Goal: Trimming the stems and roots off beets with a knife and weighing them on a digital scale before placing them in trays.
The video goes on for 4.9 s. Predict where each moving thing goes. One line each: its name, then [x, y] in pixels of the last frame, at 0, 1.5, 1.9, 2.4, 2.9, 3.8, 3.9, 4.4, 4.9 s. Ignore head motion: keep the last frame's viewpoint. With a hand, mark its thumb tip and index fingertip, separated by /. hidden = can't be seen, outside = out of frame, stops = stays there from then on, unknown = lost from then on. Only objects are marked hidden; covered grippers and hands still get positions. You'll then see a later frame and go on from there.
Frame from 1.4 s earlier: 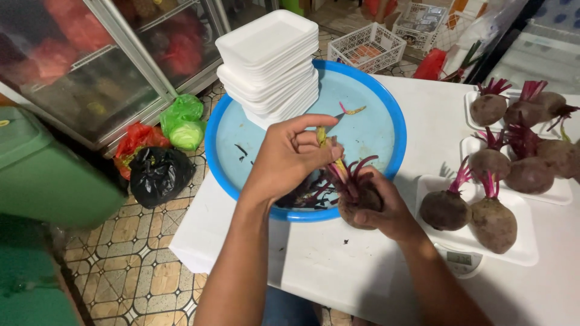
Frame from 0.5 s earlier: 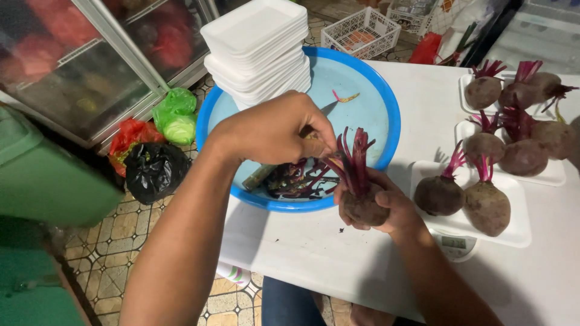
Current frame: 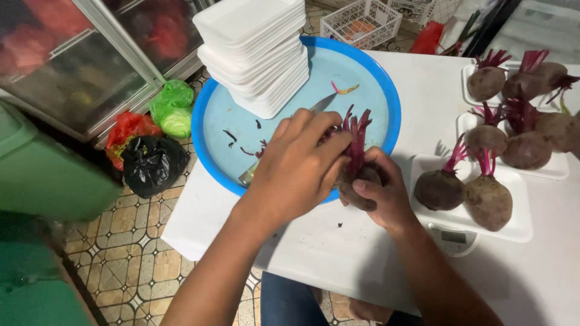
beet with thick magenta stems: [359, 186] [359, 187] [359, 188] [376, 173] [367, 185] [361, 185] [358, 186] [360, 185] [375, 186]
left hand: [341, 150]/[343, 142] [345, 169]/[336, 174] [343, 169]/[336, 175] [290, 155]/[297, 143] [351, 152]/[344, 146] [349, 168]/[350, 169] [344, 168]/[346, 170] [335, 160]/[331, 161] [305, 150]/[288, 114]
right hand: [355, 185]/[359, 175] [342, 203]/[353, 173] [337, 206]/[357, 169] [383, 175]/[383, 151] [399, 164]/[357, 167] [373, 176]/[357, 165] [368, 177]/[354, 164] [358, 187]/[369, 164] [408, 172]/[367, 172]

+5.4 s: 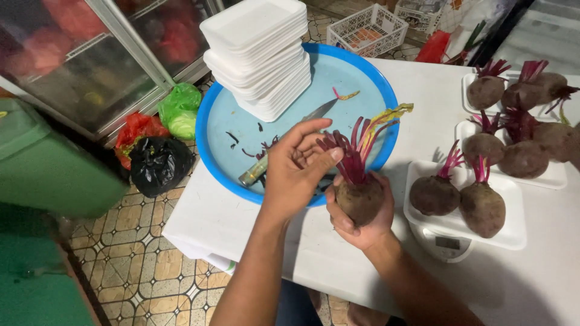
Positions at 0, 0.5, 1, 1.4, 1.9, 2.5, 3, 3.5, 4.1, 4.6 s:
beet with thick magenta stems: [359, 198] [337, 205] [328, 139] [346, 139] [340, 142] stops
large knife with pale green handle: [260, 168] [260, 168] [260, 168] [277, 139] [274, 168] [292, 187] [294, 179] [294, 180] [291, 188] [310, 165]
left hand: [337, 151]/[326, 121] [337, 152]/[320, 116] [273, 110]/[247, 93] [267, 181]/[258, 159] [277, 212]/[274, 179] [284, 228]/[291, 192] [294, 212]/[295, 187] [287, 216]/[288, 192] [271, 225]/[278, 198] [291, 193]/[297, 179]
right hand: [377, 173]/[337, 182] [338, 173]/[321, 186] [314, 135]/[328, 140] [351, 146]/[359, 147] [339, 146]/[352, 145] [340, 147]/[353, 146] [339, 147]/[352, 146] [339, 147]/[349, 148] [338, 142]/[348, 143] [338, 148]/[348, 146]

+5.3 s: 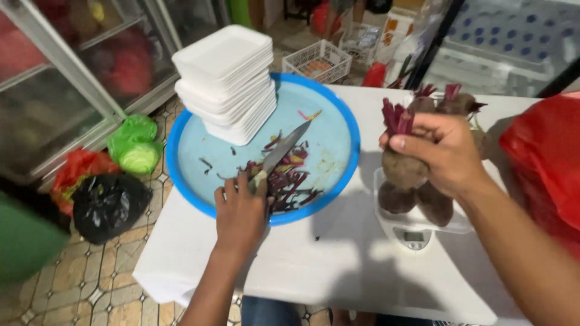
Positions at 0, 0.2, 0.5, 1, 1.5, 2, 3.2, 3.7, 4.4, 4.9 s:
beet with thick magenta stems: [405, 165] [411, 187] [457, 190] [491, 188] [463, 184] [461, 186] [463, 187] [463, 187] [464, 185] [506, 181]
left hand: [273, 198]/[268, 177] [404, 227]/[380, 175] [474, 215]/[445, 172] [419, 183]/[399, 159] [417, 215]/[397, 177] [422, 218]/[398, 174] [409, 211]/[387, 176] [411, 215]/[389, 178] [411, 216]/[391, 180] [403, 214]/[386, 182]
right hand: [389, 144]/[386, 133] [430, 171]/[404, 165] [483, 208]/[461, 143] [487, 198]/[501, 163] [469, 189]/[476, 166] [461, 193]/[476, 164] [516, 202]/[503, 173] [523, 188]/[510, 161] [467, 195]/[473, 170] [494, 194]/[523, 171]

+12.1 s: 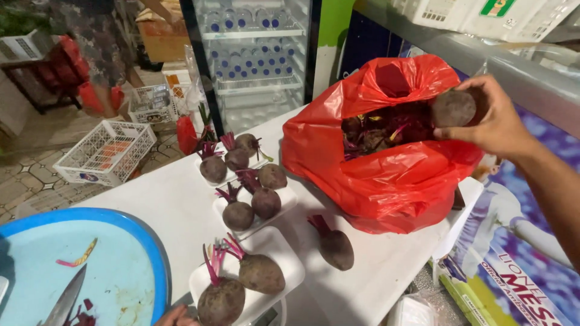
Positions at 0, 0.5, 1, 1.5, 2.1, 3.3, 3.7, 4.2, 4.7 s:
large knife with pale green handle: [65, 301] [65, 301] [65, 301] [65, 301] [65, 301] [65, 301] [65, 301] outside outside
round beet with long thin stems: [454, 108] [387, 238] [340, 242] [355, 237] outside outside outside outside outside
right hand: [441, 135]/[460, 90] [373, 252]/[403, 208] [322, 248]/[349, 220] [336, 247]/[359, 222] outside outside/[122, 325] outside/[123, 318] outside/[130, 307] outside

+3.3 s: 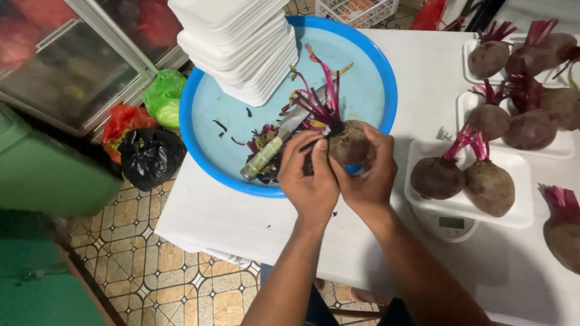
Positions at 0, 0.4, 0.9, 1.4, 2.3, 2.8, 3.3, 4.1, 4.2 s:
large knife with pale green handle: [284, 134] [284, 134] [277, 126] [306, 141] [298, 206] [297, 209] [302, 197] [283, 123] [297, 104]
round beet with long thin stems: [349, 143] [365, 136] [371, 138] [369, 144] [358, 148] [360, 148] [363, 145] [357, 155] [358, 153]
left hand: [317, 139]/[324, 141] [289, 147]/[273, 140] [271, 152]/[261, 139] [268, 213]/[267, 198] [267, 274]/[263, 233] [270, 276]/[265, 235] [271, 266]/[267, 236] [305, 190]/[287, 205] [321, 150]/[299, 156]
right hand: [331, 153]/[370, 130] [339, 145]/[381, 124] [348, 143]/[386, 121] [353, 156]/[377, 129] [339, 170]/[374, 138] [342, 169]/[379, 139] [358, 161]/[375, 136] [350, 168]/[373, 139] [347, 169]/[374, 135]

